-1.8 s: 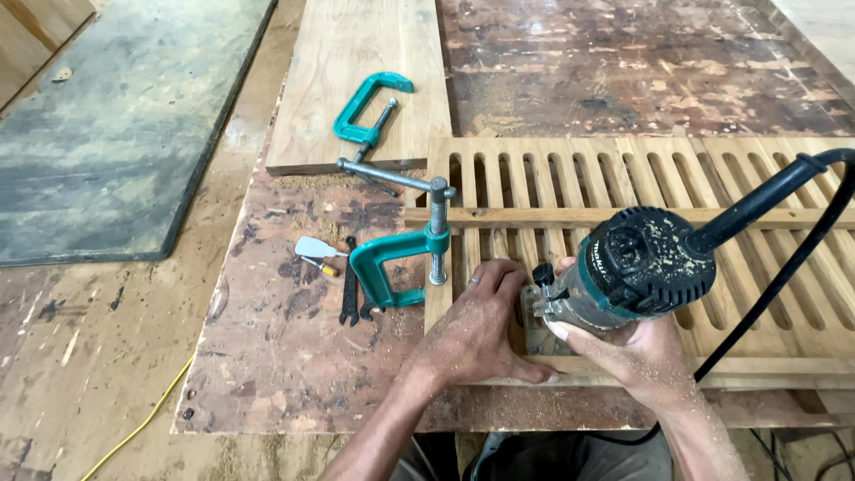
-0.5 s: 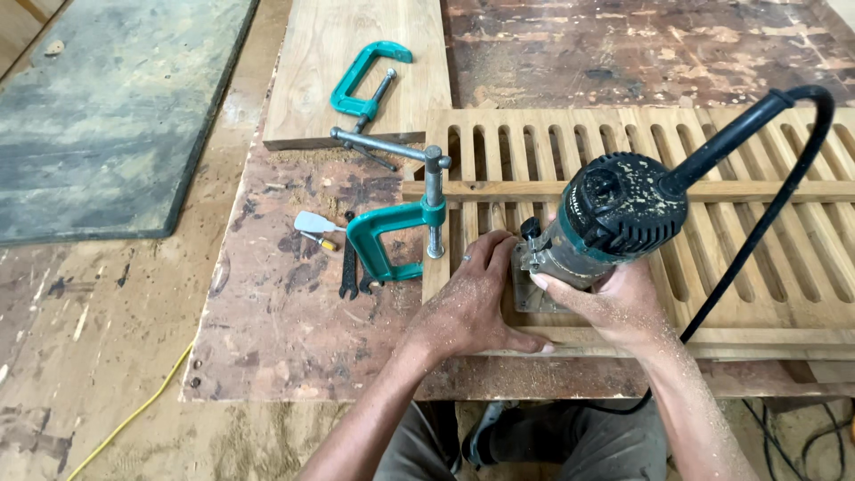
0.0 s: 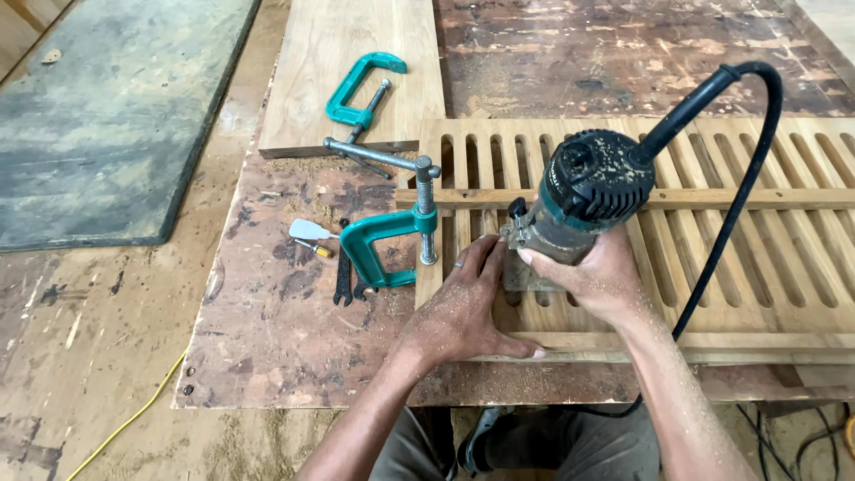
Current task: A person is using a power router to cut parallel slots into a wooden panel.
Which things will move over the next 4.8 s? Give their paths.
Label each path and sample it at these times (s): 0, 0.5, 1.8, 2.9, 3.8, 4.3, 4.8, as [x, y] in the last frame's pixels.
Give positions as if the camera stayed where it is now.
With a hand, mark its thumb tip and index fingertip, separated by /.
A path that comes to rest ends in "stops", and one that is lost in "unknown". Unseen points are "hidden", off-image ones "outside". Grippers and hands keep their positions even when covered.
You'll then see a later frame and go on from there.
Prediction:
teal and black trim router: [578, 203] [575, 188] [579, 178] [594, 228] [597, 248] stops
left hand: [541, 358]/[505, 243] [542, 358]/[503, 243] [541, 362]/[509, 235] [539, 376]/[518, 274] [516, 371]/[490, 278] [523, 371]/[514, 270] [534, 362]/[512, 264]
right hand: [522, 258]/[541, 207] [515, 244]/[533, 196] [523, 236]/[550, 185] [544, 253]/[549, 220] [536, 276]/[559, 246] [533, 284]/[547, 253] [539, 282]/[553, 242]

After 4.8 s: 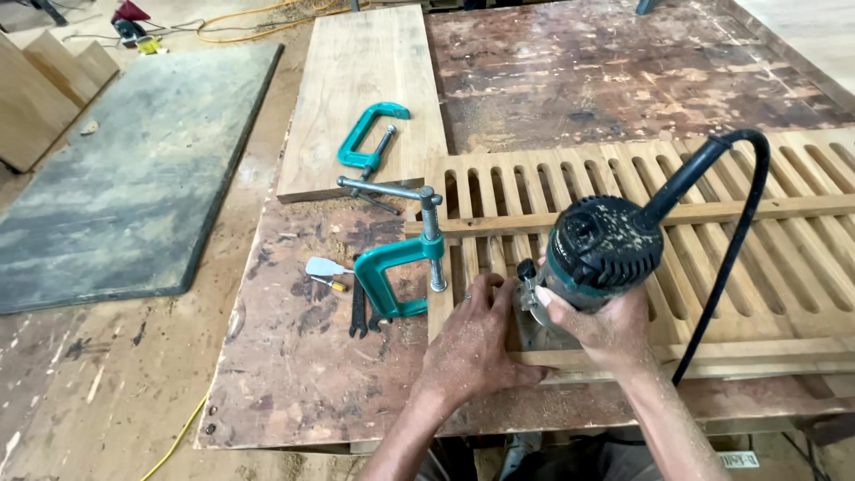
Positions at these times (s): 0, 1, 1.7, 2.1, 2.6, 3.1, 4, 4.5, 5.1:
teal and black trim router: [590, 263] [569, 202] [569, 193] [574, 194] [583, 223] [582, 228] [562, 184] [558, 169] [583, 175]
left hand: [546, 375]/[516, 282] [541, 383]/[510, 285] [548, 381]/[509, 275] [547, 377]/[517, 273] [548, 396]/[528, 289] [528, 329]/[522, 262] [534, 297]/[522, 258] [543, 277]/[527, 255] [579, 281]/[551, 263]
right hand: [540, 294]/[550, 256] [516, 235]/[536, 198] [514, 227]/[534, 192] [520, 226]/[537, 191] [534, 243]/[543, 218] [522, 249]/[533, 220] [505, 190]/[528, 181] [495, 192]/[519, 185] [528, 186]/[538, 184]

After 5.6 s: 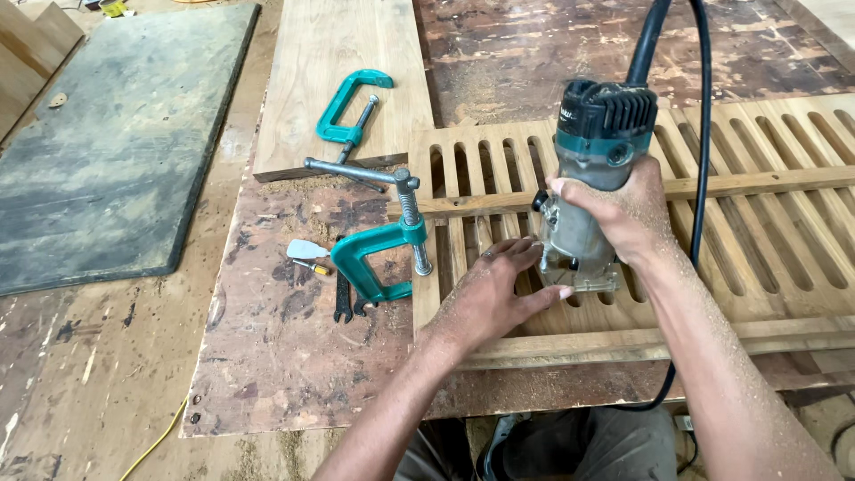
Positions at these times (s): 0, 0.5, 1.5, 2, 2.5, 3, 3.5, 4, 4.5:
teal and black trim router: [596, 163] [616, 211] [614, 200] [609, 182] [607, 169] [606, 171] [609, 175] [622, 207] [636, 234]
left hand: [567, 290]/[541, 248] [563, 314]/[543, 253] [552, 301]/[533, 240] [543, 278]/[527, 229] [504, 267]/[525, 220] [505, 277]/[527, 223] [535, 267]/[532, 219] [583, 359]/[538, 246] [571, 371]/[546, 285]
right hand: [534, 183]/[564, 164] [548, 231]/[562, 218] [557, 215]/[563, 201] [550, 197]/[561, 185] [549, 186]/[570, 157] [547, 187]/[564, 166] [562, 203]/[565, 182] [569, 238]/[570, 209] [581, 271]/[579, 232]

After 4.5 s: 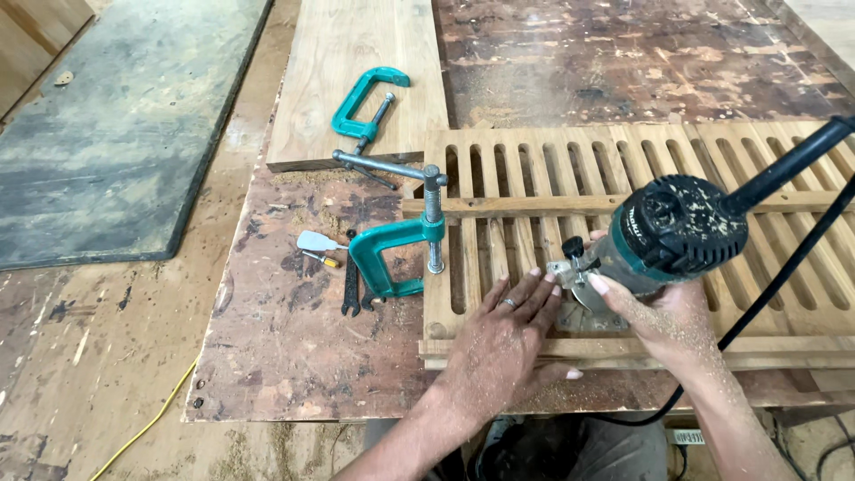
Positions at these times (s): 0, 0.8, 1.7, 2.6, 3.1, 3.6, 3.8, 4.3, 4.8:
teal and black trim router: [651, 244] [639, 221] [650, 250] [647, 259] [646, 259] [632, 227] [627, 209] [621, 188] [618, 178]
left hand: [578, 375]/[556, 290] [569, 375]/[576, 340] [575, 370]/[554, 258] [566, 367]/[550, 279] [565, 368]/[548, 270] [571, 369]/[541, 252] [571, 369]/[537, 248] stops
right hand: [595, 278]/[594, 240] [586, 253]/[590, 221] [593, 278]/[594, 245] [578, 302]/[590, 256] [571, 305]/[582, 257] [563, 275]/[576, 229] [559, 256]/[574, 217] [554, 237]/[566, 197] [554, 232]/[566, 192]

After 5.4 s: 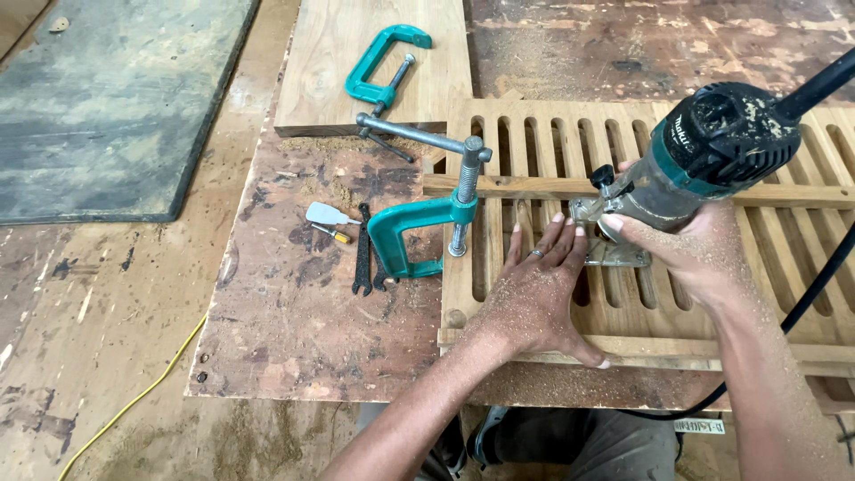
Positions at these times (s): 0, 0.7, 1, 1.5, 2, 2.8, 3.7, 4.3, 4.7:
teal and black trim router: [688, 167] [708, 220] [717, 241] [704, 230] [714, 251] [712, 259] [697, 204] [688, 179] [682, 172]
left hand: [600, 372]/[581, 230] [615, 388]/[590, 271] [693, 411]/[688, 360] [597, 384]/[576, 338] [618, 372]/[592, 250] [609, 369]/[579, 269] [618, 376]/[574, 240] stops
right hand: [608, 222]/[623, 170] [643, 226]/[674, 193] [648, 253]/[665, 226] [635, 240]/[671, 207] [642, 257]/[663, 240] [637, 264]/[671, 234] [632, 205]/[651, 200] [629, 176]/[653, 164] [628, 168]/[661, 150]

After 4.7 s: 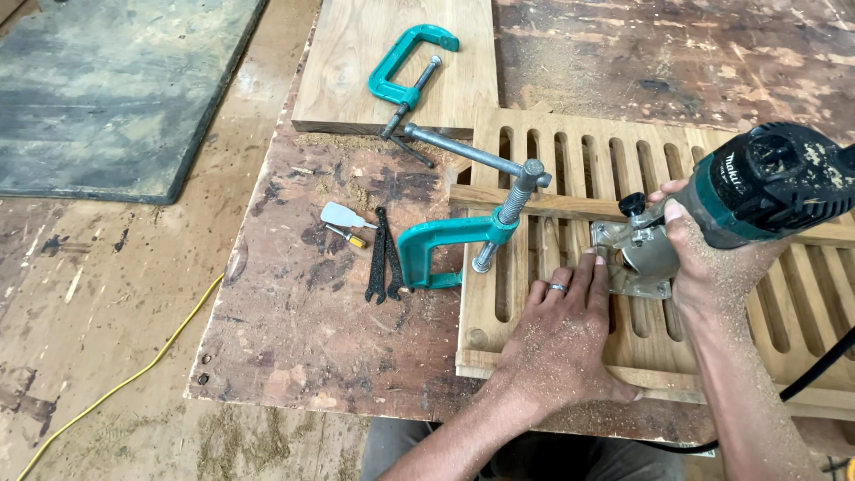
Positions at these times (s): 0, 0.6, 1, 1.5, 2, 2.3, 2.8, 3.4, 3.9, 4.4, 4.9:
teal and black trim router: [728, 203] [729, 197] [731, 198] [749, 206] [766, 260] [771, 280] [766, 299] [764, 300] [743, 240] [719, 200] [724, 198]
left hand: [638, 403]/[600, 264] [637, 403]/[600, 259] [636, 404]/[606, 259] [637, 404]/[613, 265] [630, 405]/[624, 304] [689, 455]/[695, 374] [583, 396]/[552, 362] [564, 381]/[533, 350] [626, 346]/[599, 286] [598, 290]/[599, 240] [605, 285]/[602, 254]
right hand: [669, 194]/[707, 179] [667, 193]/[697, 182] [672, 191]/[705, 179] [677, 207]/[717, 175] [680, 257]/[707, 243] [683, 279]/[725, 251] [684, 294]/[706, 281] [680, 292]/[711, 273] [669, 236]/[713, 212] [663, 196]/[687, 184] [669, 195]/[693, 182]

